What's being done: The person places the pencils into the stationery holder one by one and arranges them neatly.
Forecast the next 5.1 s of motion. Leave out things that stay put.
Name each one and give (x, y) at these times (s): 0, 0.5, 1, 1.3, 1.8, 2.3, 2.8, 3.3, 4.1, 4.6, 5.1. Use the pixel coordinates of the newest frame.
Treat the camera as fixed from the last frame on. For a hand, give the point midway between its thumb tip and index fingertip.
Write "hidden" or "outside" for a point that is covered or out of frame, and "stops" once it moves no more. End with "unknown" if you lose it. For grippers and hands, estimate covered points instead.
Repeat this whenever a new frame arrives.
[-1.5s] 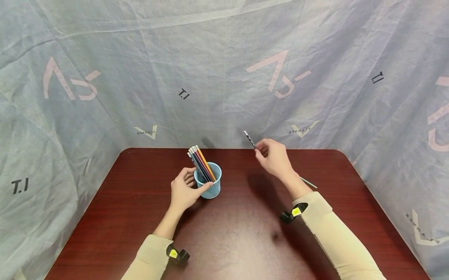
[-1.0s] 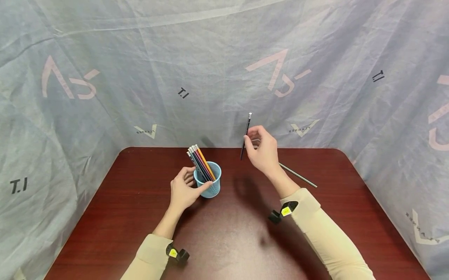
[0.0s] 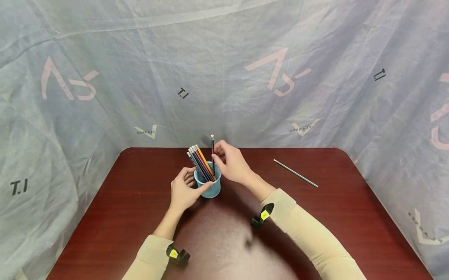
black pencil with white eraser: (213, 156) (210, 159) (207, 163) (205, 162) hidden hidden hidden hidden hidden hidden hidden
right hand: (215, 153) (213, 159) (211, 162) (208, 160) (207, 162) (208, 162) (224, 155) (260, 153) (295, 165) (298, 173) (299, 173)

